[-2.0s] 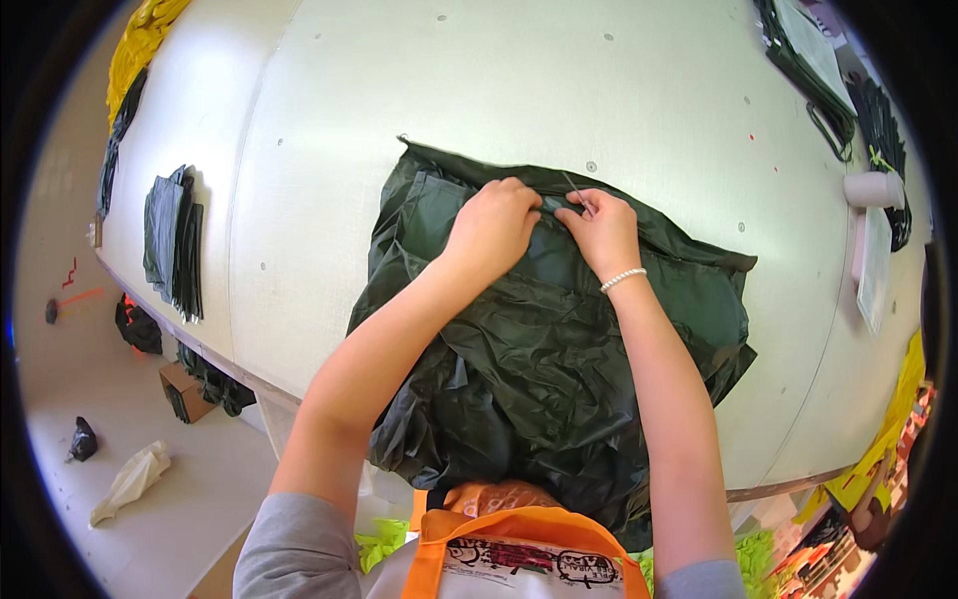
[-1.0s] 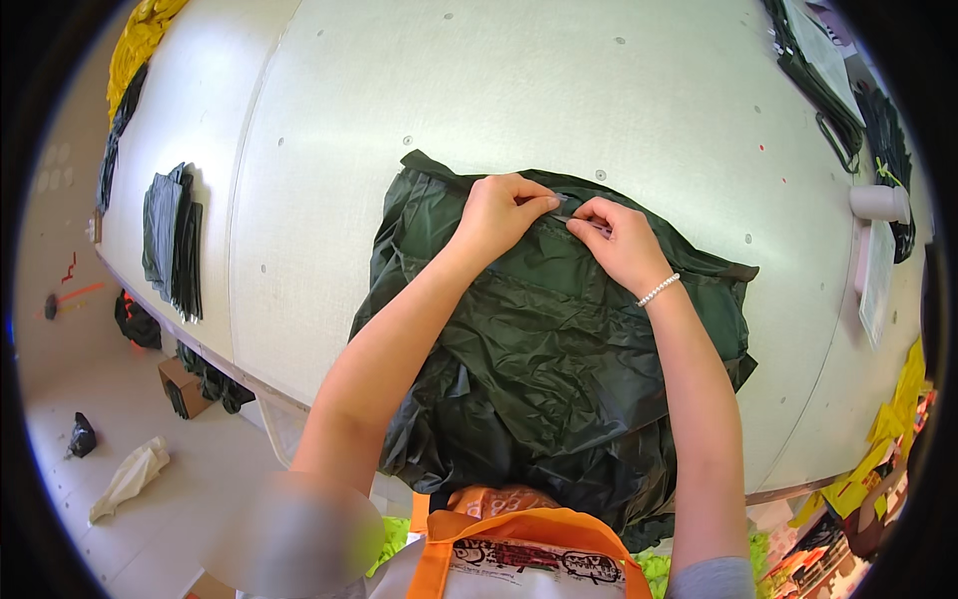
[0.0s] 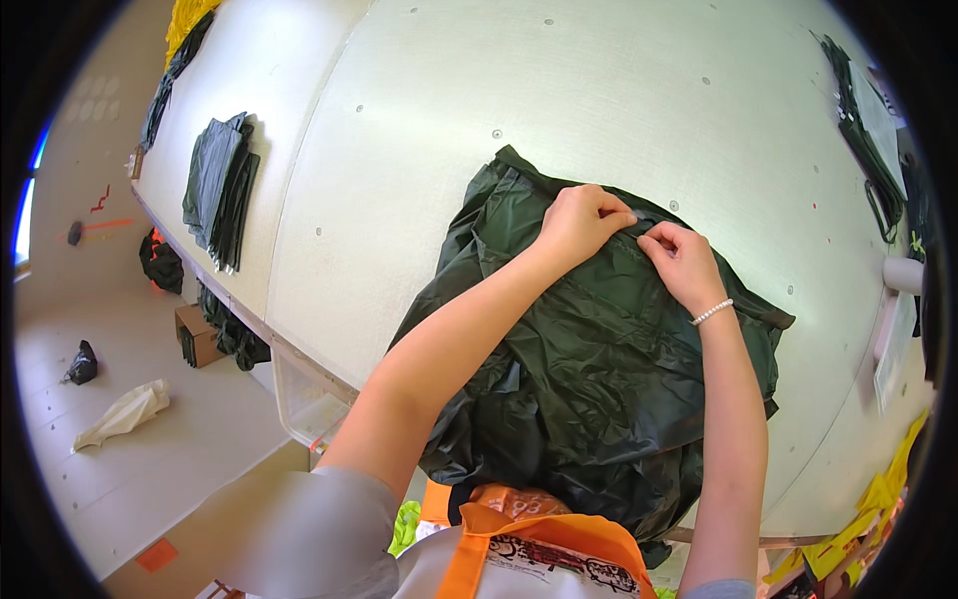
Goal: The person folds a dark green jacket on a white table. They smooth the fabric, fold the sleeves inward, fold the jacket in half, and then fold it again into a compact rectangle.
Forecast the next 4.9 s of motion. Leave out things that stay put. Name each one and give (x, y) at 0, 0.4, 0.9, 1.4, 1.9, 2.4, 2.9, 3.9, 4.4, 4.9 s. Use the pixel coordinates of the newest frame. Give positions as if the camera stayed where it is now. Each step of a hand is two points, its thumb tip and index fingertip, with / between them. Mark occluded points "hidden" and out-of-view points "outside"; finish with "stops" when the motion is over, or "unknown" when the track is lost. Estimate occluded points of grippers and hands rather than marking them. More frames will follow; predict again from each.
dark green jacket: (584, 352) (616, 356) (610, 373) (602, 365) (586, 365) (590, 358) (599, 396) (602, 370) (594, 372) (590, 375)
pink thread snips: (662, 243) (716, 363) (800, 361) (796, 367) (733, 395) (786, 432) (783, 441) stops
left hand: (626, 217)/(618, 211) (463, 417)/(439, 412) (389, 490)/(390, 460) (454, 223)/(457, 231) (528, 240)/(534, 225) (517, 306)/(472, 271) (567, 318)/(581, 280) (591, 360)/(588, 350) (593, 366)/(596, 347) (567, 389)/(579, 368)
right hand: (640, 242)/(647, 245) (688, 346)/(696, 354) (783, 342)/(777, 335) (788, 352)/(787, 351) (729, 381)/(723, 367) (770, 418)/(771, 416) (668, 393)/(681, 355) (612, 388)/(615, 356) (598, 417)/(608, 398) (626, 370)/(638, 357)

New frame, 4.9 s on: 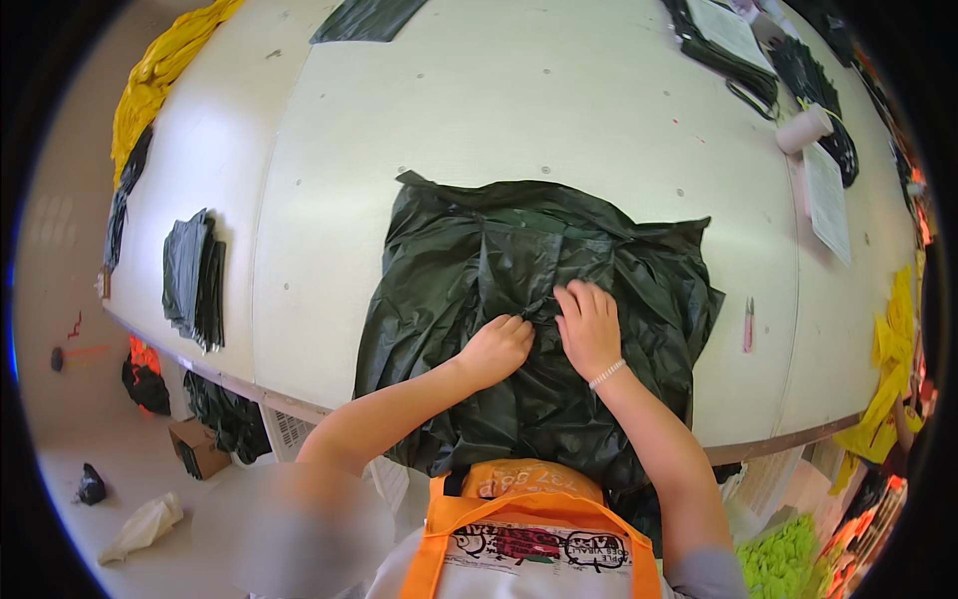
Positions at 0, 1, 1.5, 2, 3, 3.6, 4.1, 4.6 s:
left hand: (524, 356)/(527, 333) (541, 297)/(544, 280) (541, 261)/(543, 250) (533, 241)/(532, 233) (491, 185)/(490, 175) (475, 183)/(478, 180) (490, 178)/(488, 177) (556, 222)/(555, 183)
right hand: (560, 310)/(564, 293) (552, 266)/(562, 261) (556, 290)/(552, 268) (556, 260)/(555, 240) (557, 237)/(556, 226) (569, 204)/(579, 199) (564, 221)/(515, 194) (562, 234)/(552, 203)

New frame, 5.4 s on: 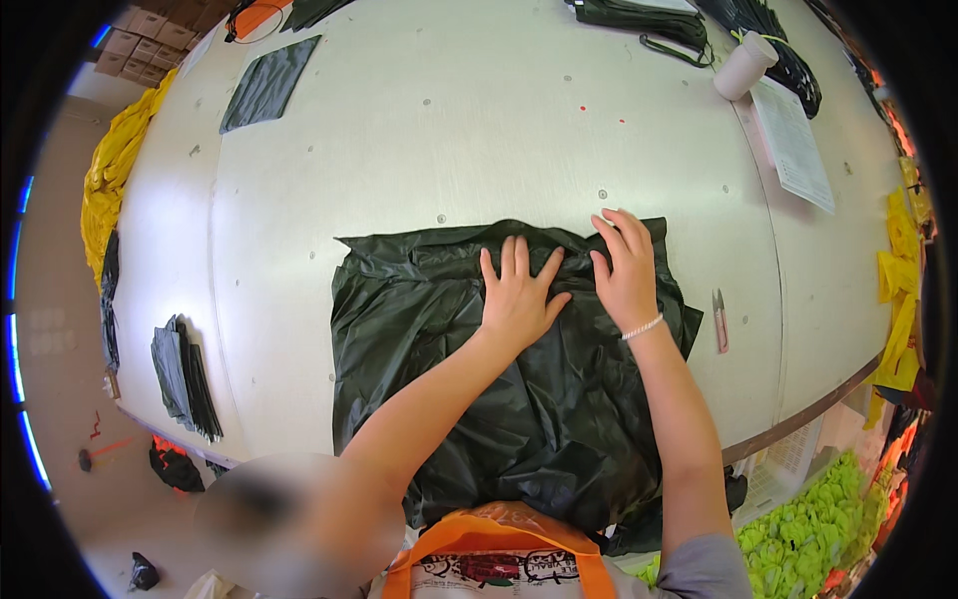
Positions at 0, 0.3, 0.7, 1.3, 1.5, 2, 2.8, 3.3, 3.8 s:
dark green jacket: (509, 374) (510, 373) (492, 379) (512, 369) (513, 368) (522, 367) (470, 401) (455, 425) (464, 470)
pink thread snips: (720, 320) (720, 320) (720, 320) (720, 320) (720, 320) (728, 304) (448, 300) (442, 327) (486, 416)
left hand: (564, 293)/(558, 249) (570, 262)/(559, 246) (584, 256)/(571, 257) (460, 228)/(451, 233) (412, 234)/(407, 239) (424, 257)/(403, 256) (381, 272)/(404, 271) (366, 286)/(399, 285) (374, 372)/(385, 336)
right hand: (599, 250)/(595, 223) (591, 248)/(594, 233) (596, 244)/(594, 230) (611, 244)/(615, 239) (614, 245)/(619, 241) (727, 309)/(734, 301) (468, 296)/(473, 275) (461, 299)/(468, 265) (507, 363)/(515, 336)

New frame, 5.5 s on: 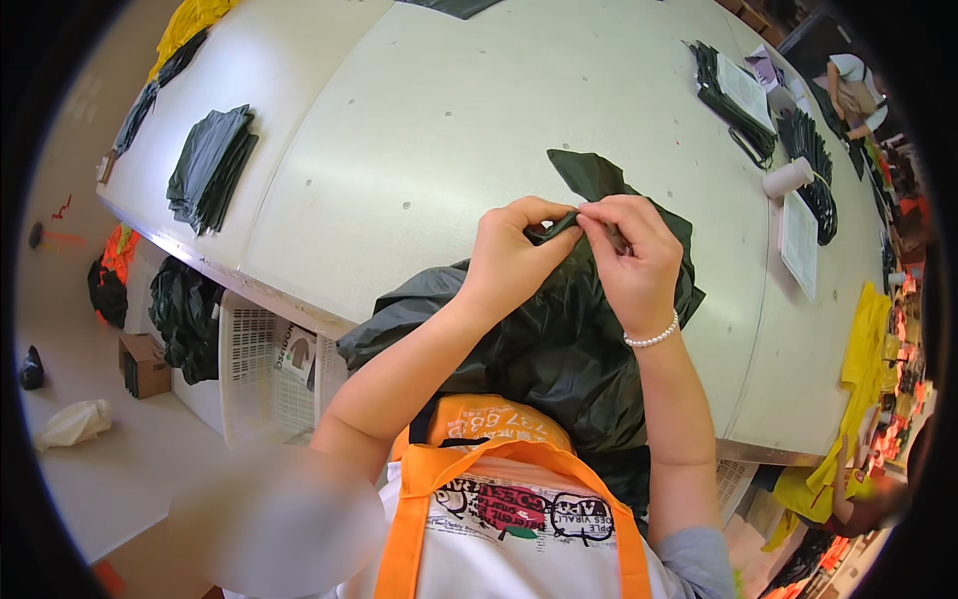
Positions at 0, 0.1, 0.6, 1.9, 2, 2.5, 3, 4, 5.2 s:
dark green jacket: (554, 322) (554, 321) (551, 329) (553, 335) (553, 334) (552, 330) (551, 331) (553, 319) (569, 299)
pink thread snips: (615, 237) (611, 234) (607, 229) (611, 227) (613, 225) (629, 219) (611, 228) (631, 207) (711, 260)
left hand: (572, 230)/(569, 214) (570, 228)/(564, 213) (573, 223)/(570, 214) (569, 225)/(569, 212) (570, 226)/(570, 213) (569, 222)/(563, 213) (569, 225)/(564, 216) (552, 206)/(539, 199) (685, 236)/(689, 228)
right hand: (589, 222)/(592, 204) (585, 218)/(590, 209) (597, 236)/(617, 220) (600, 231)/(615, 219) (606, 226)/(621, 214) (608, 227)/(620, 212) (599, 229)/(615, 217) (632, 211)/(649, 204) (698, 250)/(694, 249)

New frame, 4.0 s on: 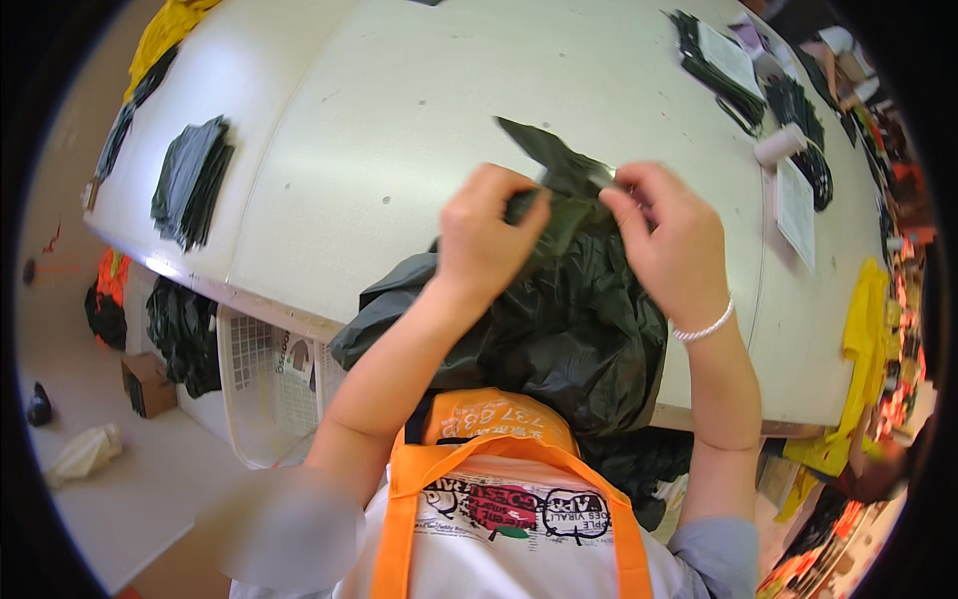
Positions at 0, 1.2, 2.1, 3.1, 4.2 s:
dark green jacket: (546, 307) (564, 284) (566, 278) (565, 277) (561, 257)
pink thread snips: (621, 187) (753, 226) (741, 216) (745, 216) (757, 275)
left hand: (536, 191)/(522, 184) (682, 213)/(685, 205) (673, 209)/(677, 201) (672, 209)/(676, 203) (549, 265)/(548, 261)
right hand: (622, 192)/(640, 184) (696, 228)/(691, 226) (699, 233)/(693, 238) (696, 221)/(691, 230) (738, 283)/(748, 280)

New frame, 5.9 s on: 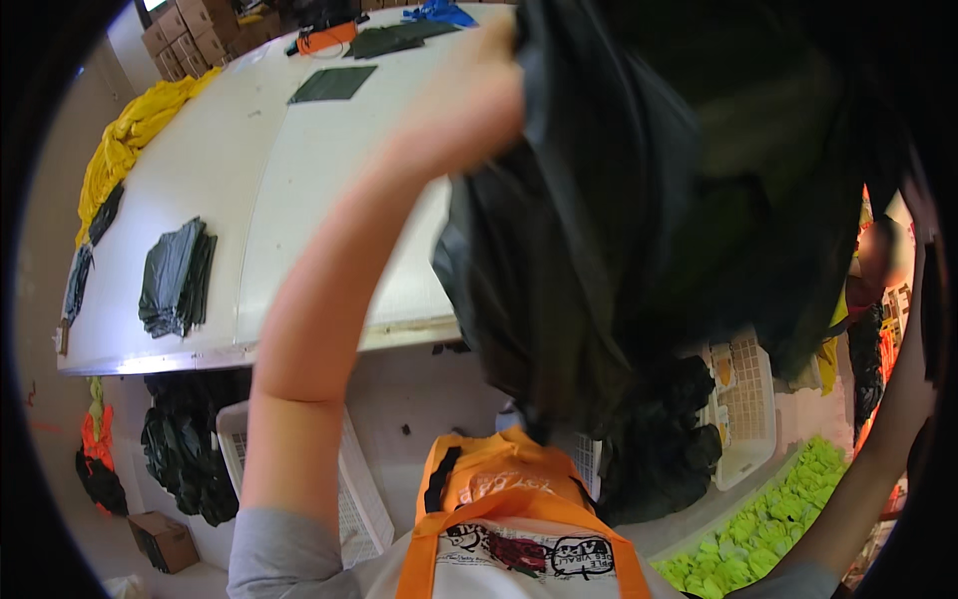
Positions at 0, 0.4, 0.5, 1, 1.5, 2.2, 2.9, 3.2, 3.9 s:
dark green jacket: (659, 210) (509, 131) (477, 124) (442, 211) (444, 211) (435, 202) (445, 219) stops
left hand: (519, 64)/(511, 63) outside outside (451, 331)/(421, 301) (416, 248)/(397, 225) (447, 252)/(488, 263) (468, 272)/(473, 276) (480, 271)/(481, 282) (479, 267)/(481, 272)
right hand: (847, 108)/(829, 77) outside outside (517, 295)/(514, 258) (505, 208)/(506, 187) (451, 236)/(459, 236) (498, 268)/(503, 265) (489, 260)/(496, 268) (496, 264)/(506, 254)

